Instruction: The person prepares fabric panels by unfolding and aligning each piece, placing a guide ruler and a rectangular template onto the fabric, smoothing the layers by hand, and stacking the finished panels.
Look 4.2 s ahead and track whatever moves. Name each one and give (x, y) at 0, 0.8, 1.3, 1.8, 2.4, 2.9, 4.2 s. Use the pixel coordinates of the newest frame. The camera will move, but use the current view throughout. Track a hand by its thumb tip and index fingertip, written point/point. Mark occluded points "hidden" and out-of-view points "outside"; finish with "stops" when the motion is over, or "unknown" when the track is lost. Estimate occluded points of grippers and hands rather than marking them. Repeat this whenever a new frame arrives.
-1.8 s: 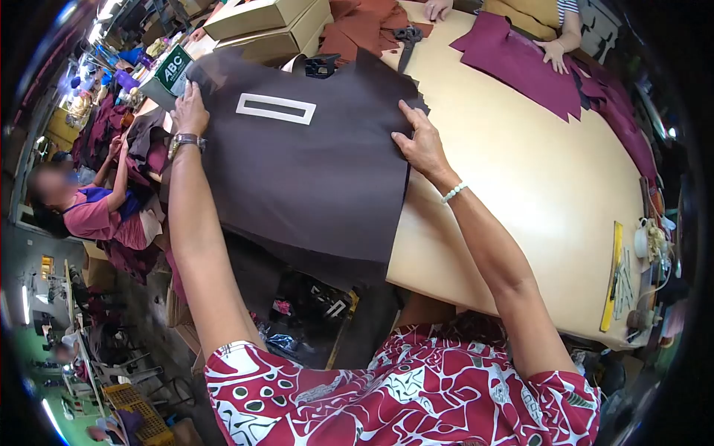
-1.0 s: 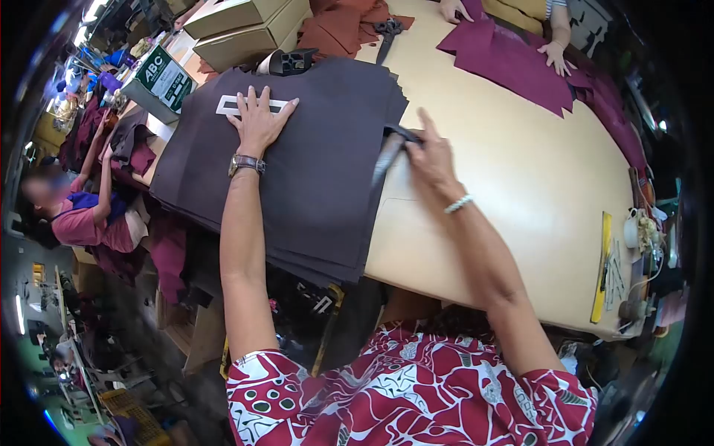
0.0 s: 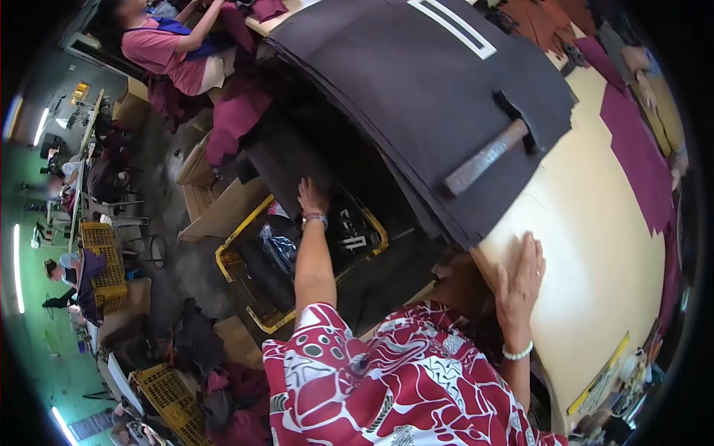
dark brown fabric panel: (288, 162) (288, 155) (340, 159) (562, 267) (639, 215) (633, 283) (585, 280)
left hand: (323, 191)/(308, 176) (317, 182)/(310, 185) (347, 82)/(350, 74) (645, 228)/(642, 221) unknown

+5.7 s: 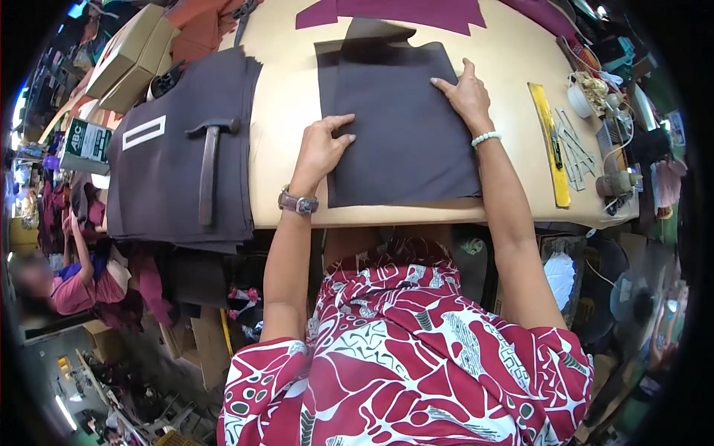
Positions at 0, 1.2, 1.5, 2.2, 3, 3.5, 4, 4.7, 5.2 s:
dark brown fabric panel: (399, 128) (383, 125) (386, 123) (386, 126) (389, 166) (396, 177) (395, 174) (399, 161) (398, 162)
black thread snips: (556, 147) (556, 147) (556, 147) (556, 147) (556, 147) (561, 140) (522, 117) (467, 116) (466, 118)
left hand: (351, 135)/(350, 115) (442, 150)/(439, 123) (472, 182)/(456, 137) (476, 191)/(455, 138) (470, 215)/(458, 193) (448, 120)/(441, 104) (453, 109)/(452, 106) (458, 109)/(455, 87) (457, 111)/(456, 87)
right hand: (433, 80)/(467, 63) (423, 84)/(463, 60) (426, 81)/(464, 59) (468, 109)/(465, 78) (455, 129)/(469, 91) (553, 133)/(562, 134) (526, 113)/(519, 108) (475, 116)/(479, 97) (473, 116)/(480, 97)

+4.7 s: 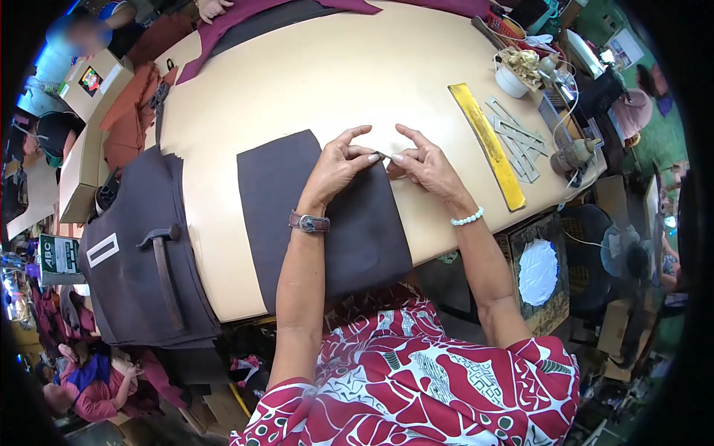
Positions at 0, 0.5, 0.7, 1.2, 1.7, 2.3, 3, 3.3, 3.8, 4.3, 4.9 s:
dark brown fabric panel: (332, 229) (332, 230) (331, 230) (334, 225) (329, 227) (340, 223) (341, 229) (347, 216) (347, 216) (347, 211) (352, 230)
black thread snips: (388, 158) (389, 159) (388, 160) (476, 130) (494, 144) stops
left hand: (376, 156)/(370, 129) (376, 158)/(370, 130) (377, 158)/(369, 130) (374, 163)/(371, 134) (339, 153)/(331, 120) (287, 239)/(276, 222) (243, 249)/(227, 221) (232, 251)/(217, 220) (243, 232)/(236, 214) (267, 195)/(240, 174) (274, 225)/(245, 200)
right hand: (396, 157)/(399, 130) (394, 158)/(400, 129) (393, 157)/(399, 128) (469, 125)/(488, 115) (383, 173)/(399, 134) (293, 230)/(303, 205) (443, 175)/(432, 160) (475, 169)/(461, 146) (453, 156)/(462, 152) (422, 139)/(432, 118) (432, 173)/(440, 145)

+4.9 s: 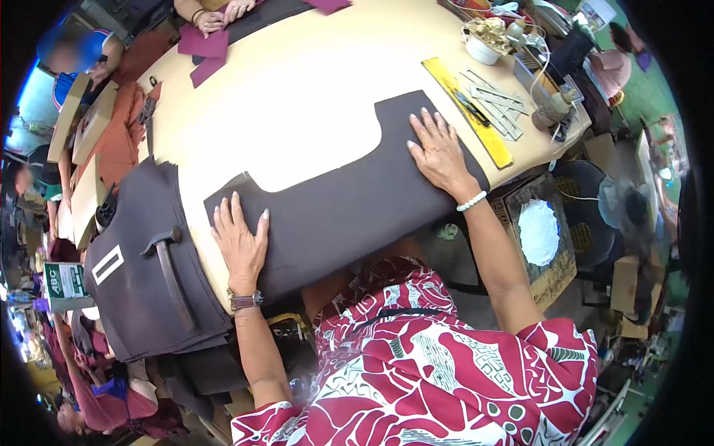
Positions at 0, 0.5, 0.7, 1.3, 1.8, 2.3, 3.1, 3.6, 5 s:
black thread snips: (471, 108) (472, 101) (433, 91) (406, 106) stops
yellow ruler: (467, 111) (467, 111) (467, 111) (463, 100) (334, 142) (337, 190) (333, 188) stops
right hand: (412, 144)/(416, 117) (471, 107)/(479, 102) (437, 103)/(442, 95) (482, 125)/(495, 123) (413, 135)/(403, 126) (426, 168)/(436, 149) (422, 162)/(420, 143) (423, 162)/(421, 142) (403, 180)/(404, 162)

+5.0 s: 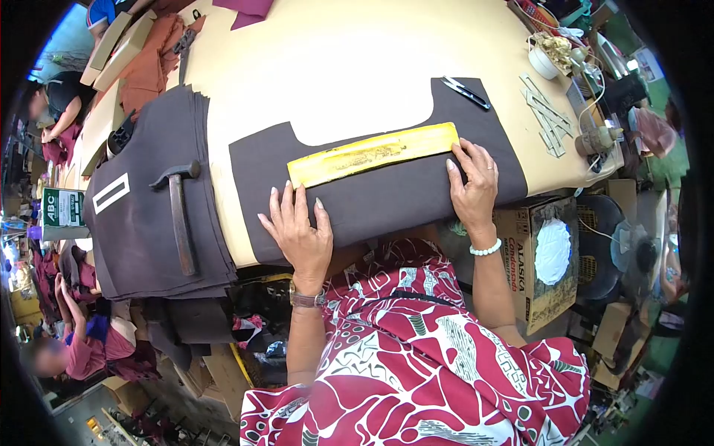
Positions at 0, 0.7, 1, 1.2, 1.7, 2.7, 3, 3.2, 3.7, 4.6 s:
white rectangular slotted template: hidden hidden hidden hidden (554, 118) (553, 85) (452, 114) (392, 180) (386, 180) (385, 180)
left hand: (316, 206)/(299, 183) (315, 205)/(299, 184) (314, 205)/(299, 184) (314, 201)/(303, 179) (326, 197)/(321, 172) (324, 192)/(321, 174) (322, 175)/(320, 173) (313, 170)/(314, 168) (328, 190)/(317, 171) (329, 197)/(318, 173)
right hand: (451, 163)/(456, 146) (452, 163)/(455, 145) (450, 163)/(454, 145) (449, 163)/(456, 145) (547, 126)/(544, 125) (565, 87)/(564, 85) (510, 127)/(515, 107) (442, 168)/(443, 147) (431, 167)/(435, 145) (440, 167)/(445, 151)

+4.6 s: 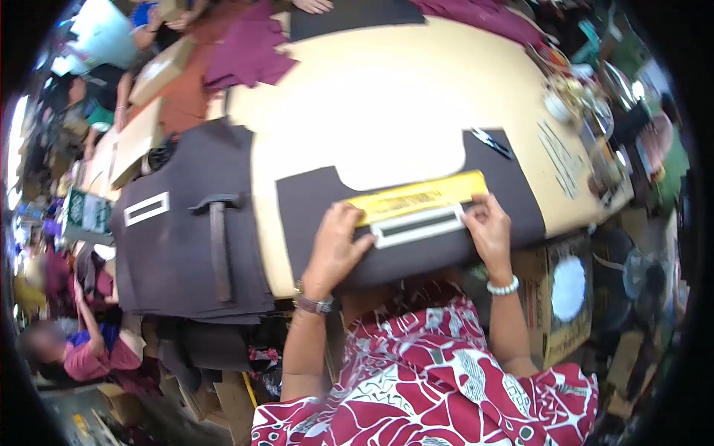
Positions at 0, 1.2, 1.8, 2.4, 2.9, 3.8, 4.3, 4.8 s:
dark brown fabric panel: (411, 226) (411, 226) (411, 226) (411, 226) (411, 226) (388, 235) (215, 242) (189, 238)
black thread snips: (492, 143) (492, 143) (492, 143) (492, 143) (486, 141) (539, 172) stops
yellow ruler: (409, 198) (409, 198) (418, 195) (529, 151) (540, 166) stops
white rectangular slotted template: (418, 225) (415, 224) (415, 227) (415, 227) (415, 227) (390, 237) (169, 226) (142, 214)
left hand: (370, 238)/(360, 216) (365, 263)/(382, 236) (335, 236)/(310, 213) (334, 236)/(302, 215) (317, 234)/(291, 220) (284, 256)/(260, 229) (114, 242)/(92, 226) (114, 201)/(92, 205)
right hand: (467, 214)/(472, 199) (398, 258)/(422, 219) (422, 207)/(426, 165) (542, 152)/(547, 140) (489, 150)/(489, 138) (499, 160)/(504, 161) (276, 147)/(262, 131) (231, 161)/(224, 127)

